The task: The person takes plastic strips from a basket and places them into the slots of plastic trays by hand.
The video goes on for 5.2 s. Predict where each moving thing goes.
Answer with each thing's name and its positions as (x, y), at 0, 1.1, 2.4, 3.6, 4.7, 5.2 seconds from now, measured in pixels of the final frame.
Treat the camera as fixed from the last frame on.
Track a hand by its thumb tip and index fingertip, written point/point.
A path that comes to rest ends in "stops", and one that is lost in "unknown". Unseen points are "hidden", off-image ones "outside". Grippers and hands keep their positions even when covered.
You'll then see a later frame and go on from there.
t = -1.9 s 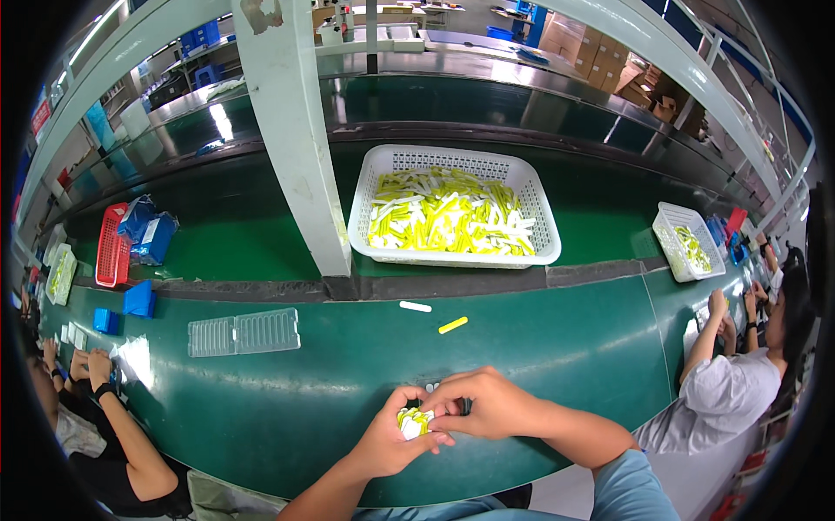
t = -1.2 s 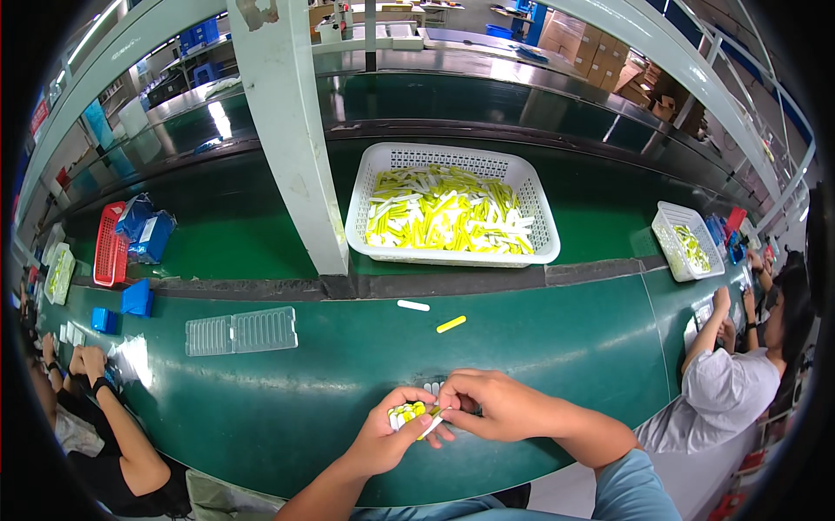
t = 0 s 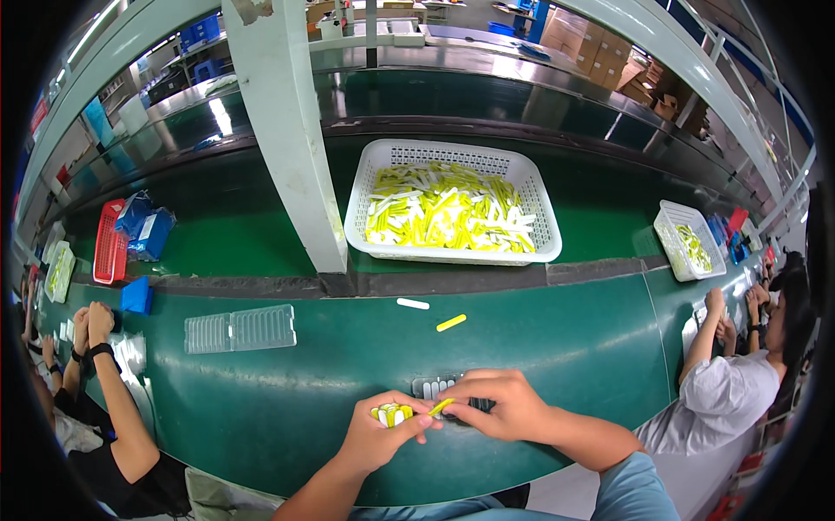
bunch of yellow and white strips: (391, 414) (386, 409) (406, 439) (404, 451) (203, 422) (220, 460)
clear slotted plastic tray: (449, 395) (449, 395) (449, 395) (449, 395) (251, 389) (241, 381)
clear slotted plastic tray: hidden (198, 392) (198, 392) (198, 392) (190, 385) (200, 424)
clear slotted plastic tray: (264, 327) (264, 327) (264, 327) (264, 327) (264, 327) (281, 320)
yellow and white plastic strip: (441, 408) (476, 358) (480, 406) hidden hidden hidden
left hand: (427, 417)/(426, 410) (413, 408)/(414, 399) (423, 434)/(425, 426) (433, 446)/(431, 439) (219, 424)/(202, 391) (236, 467)/(228, 437)
right hand: (452, 413)/(444, 400) (481, 379)/(481, 368) (480, 424)/(476, 407) (493, 386)/(489, 380) (286, 404)/(270, 364) (261, 347)/(251, 331)

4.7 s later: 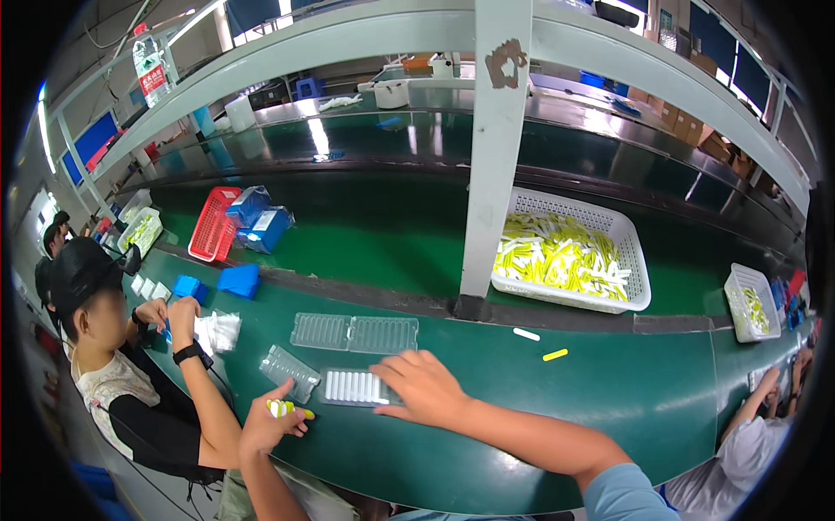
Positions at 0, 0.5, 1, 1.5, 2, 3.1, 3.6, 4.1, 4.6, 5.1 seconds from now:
bunch of yellow and white strips: (283, 409) (289, 447) (357, 460) (439, 463) (449, 431) (415, 452) (403, 454) (427, 467) (412, 461) (417, 460)
clear slotted plastic tray: (290, 373) (290, 409) (415, 450) (470, 428) (491, 414) stops
clear slotted plastic tray: (321, 331) (338, 331) (443, 361) (530, 423) (546, 408) (559, 408) stops
clear slotted plastic tray: (384, 335) (405, 331) (525, 372) (607, 424) (619, 406) stops
yellow plastic strip: (555, 354) (555, 354) (567, 353) (578, 352) stops
yellow and white plastic strip: hidden hidden hidden hidden hidden hidden hidden (448, 469) (453, 448) (471, 416)
left hand: (302, 414)/(290, 381) (306, 456)/(304, 428) (388, 495)/(401, 473) (445, 466)/(460, 461) (475, 436)/(484, 427) (425, 449)/(436, 443) (409, 449)/(424, 444) (433, 461)/(450, 455) (424, 455)/(438, 448) (430, 457)/(441, 450)
right hand: (387, 407)/(383, 368) (371, 353)/(364, 337) (466, 392)/(472, 379) (559, 449)/(566, 437) (567, 430)/(575, 412) (459, 429)/(454, 428) (468, 436)/(478, 427) (465, 448)/(459, 440) (457, 433)/(460, 439) (473, 412)/(475, 408)

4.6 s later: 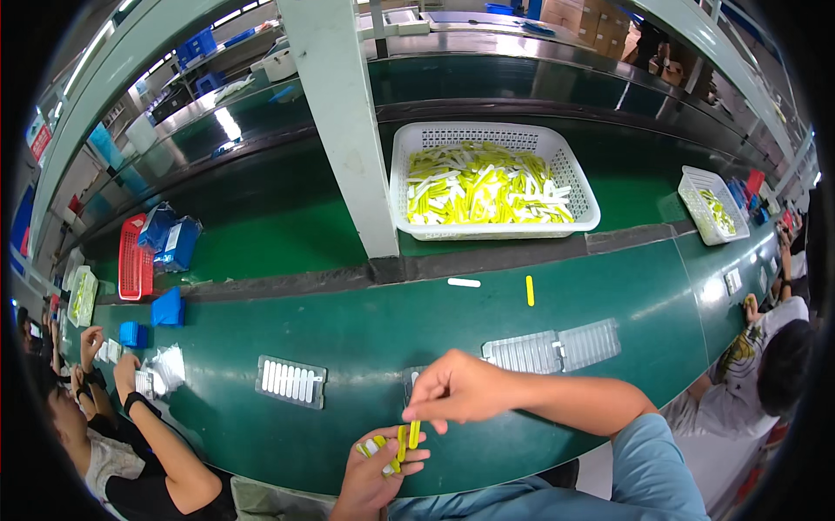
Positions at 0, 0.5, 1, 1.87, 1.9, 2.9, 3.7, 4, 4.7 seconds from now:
bunch of yellow and white strips: (384, 449) (388, 448) (393, 448) (396, 451) (394, 450) (394, 442) (398, 441) (399, 434) (409, 435)
yellow and white plastic strip: (414, 434) (426, 389) stops
yellow and white plastic strip: hidden hidden (420, 441) (444, 388) (447, 386) (438, 387) stops
left hand: (393, 440)/(406, 428) (400, 442)/(409, 430) (408, 439)/(416, 426) (417, 445)/(424, 437) (415, 443)/(422, 436) (414, 434)/(420, 428) (420, 431)/(425, 424) (419, 423)/(423, 416) (436, 421)/(439, 411)
right hand: (413, 416)/(420, 420) (427, 385)/(429, 378) (425, 418)/(434, 416) (455, 379)/(453, 380) (456, 382)/(454, 382) (458, 386)/(458, 381) (466, 381)/(462, 377) (462, 383)/(454, 366) (481, 382)/(483, 377)

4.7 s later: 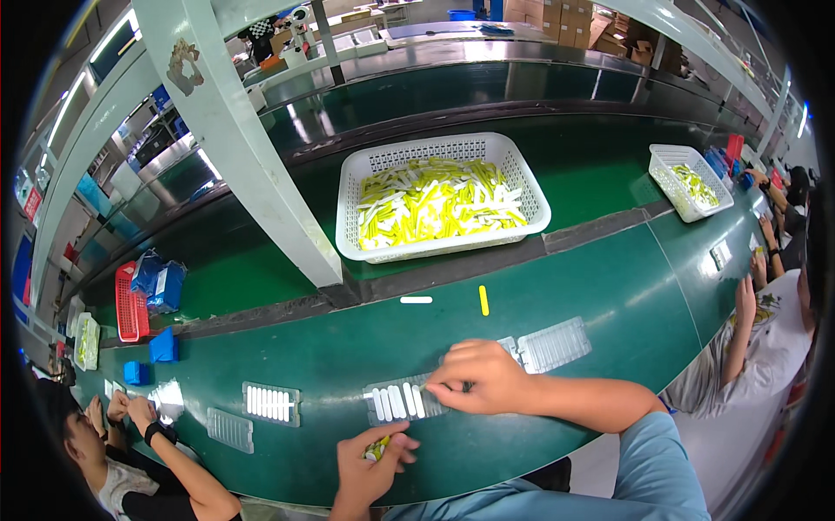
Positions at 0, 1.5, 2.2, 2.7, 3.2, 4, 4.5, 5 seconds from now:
bunch of yellow and white strips: (378, 448) (354, 435) (393, 443) (407, 453) (376, 430) (366, 435) (411, 444) (405, 439)
yellow and white plastic strip: hidden hidden hidden (424, 448) (441, 332) (435, 395) stops
yellow and white plastic strip: hidden hidden hidden hidden hidden hidden (428, 430) (464, 371)
left hand: (402, 434)/(406, 425) (361, 436)/(368, 416) (409, 448)/(417, 422) (425, 461)/(444, 442) (385, 434)/(380, 392) (388, 440)/(390, 409) (436, 443)/(445, 434) (422, 442)/(427, 434)
right hand: (436, 395)/(437, 390) (433, 433)/(407, 402) (425, 426)/(419, 420) (441, 442)/(433, 440) (461, 330)/(461, 335) (437, 386)/(420, 364) (438, 434)/(433, 427) (469, 377)/(465, 370)

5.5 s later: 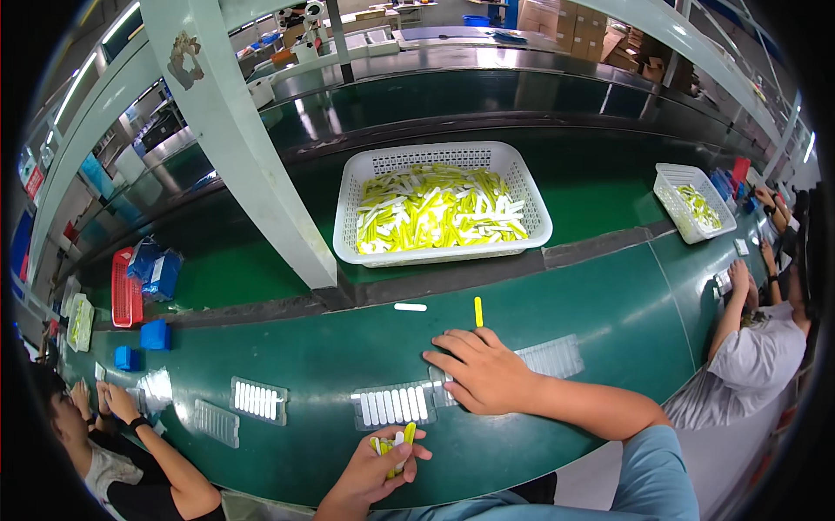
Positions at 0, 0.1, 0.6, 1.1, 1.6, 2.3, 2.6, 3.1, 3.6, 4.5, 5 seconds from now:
bunch of yellow and white strips: (393, 445) (395, 447) (392, 448) (400, 450) (405, 448) (404, 453) (400, 455) (409, 456) (409, 452) (418, 453) (405, 447)
yellow and white plastic strip: hidden hidden hidden (427, 439) (456, 392) (454, 383) stops
yellow and white plastic strip: hidden hidden hidden hidden hidden hidden (418, 446) (442, 426) (472, 380) stops
left hand: (407, 441)/(421, 436) (405, 435)/(424, 434) (404, 436)/(423, 434) (419, 438)/(437, 432) (417, 435)/(435, 432) (418, 439)/(437, 436) (408, 443)/(429, 439) (427, 445)/(446, 441) (428, 442)/(444, 434) (459, 462)/(443, 421) (429, 440)/(438, 436)
right hand: (453, 390)/(434, 357) (453, 392)/(433, 360) (444, 402)/(428, 367) (446, 427)/(444, 423) (465, 392)/(453, 371) (457, 391)/(455, 389) (471, 384)/(463, 368) (455, 419)/(455, 417) (470, 392)/(462, 374) (449, 454)/(445, 447) (454, 441)/(459, 435)

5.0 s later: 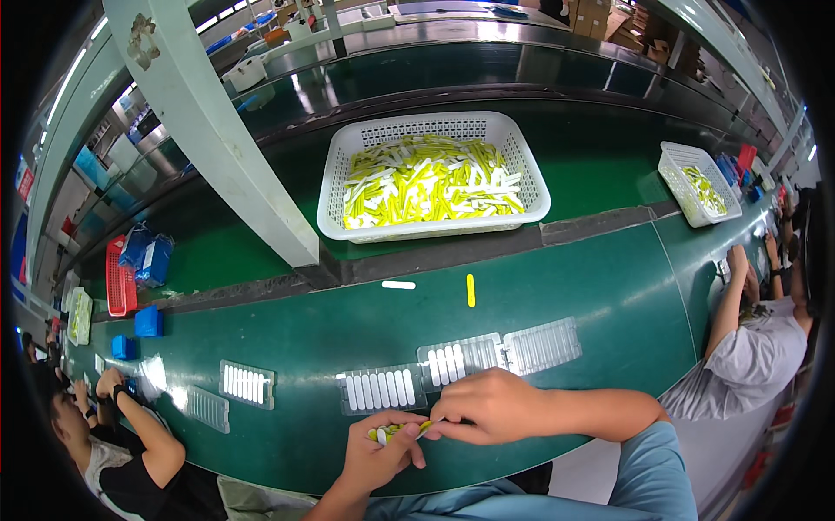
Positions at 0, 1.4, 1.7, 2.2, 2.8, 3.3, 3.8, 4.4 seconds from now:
bunch of yellow and white strips: (391, 432) (390, 434) (384, 424) (396, 406) (402, 406) (404, 405) (414, 405) (421, 407)
yellow and white plastic strip: hidden (423, 422) (474, 336) (460, 348) (468, 363) hidden hidden hidden
left hand: (416, 426)/(426, 422) (419, 430)/(422, 425) (406, 422)/(411, 416) (419, 403)/(422, 397) (422, 403)/(426, 395) (432, 406)/(432, 398) (440, 408)/(439, 399) (448, 409)/(446, 406)
right hand: (441, 429)/(447, 422) (439, 425)/(417, 406) (490, 336)/(484, 330) (481, 348)/(478, 347) (466, 366)/(456, 339) (494, 358)/(489, 354) (467, 389)/(459, 367) (499, 361)/(495, 353)

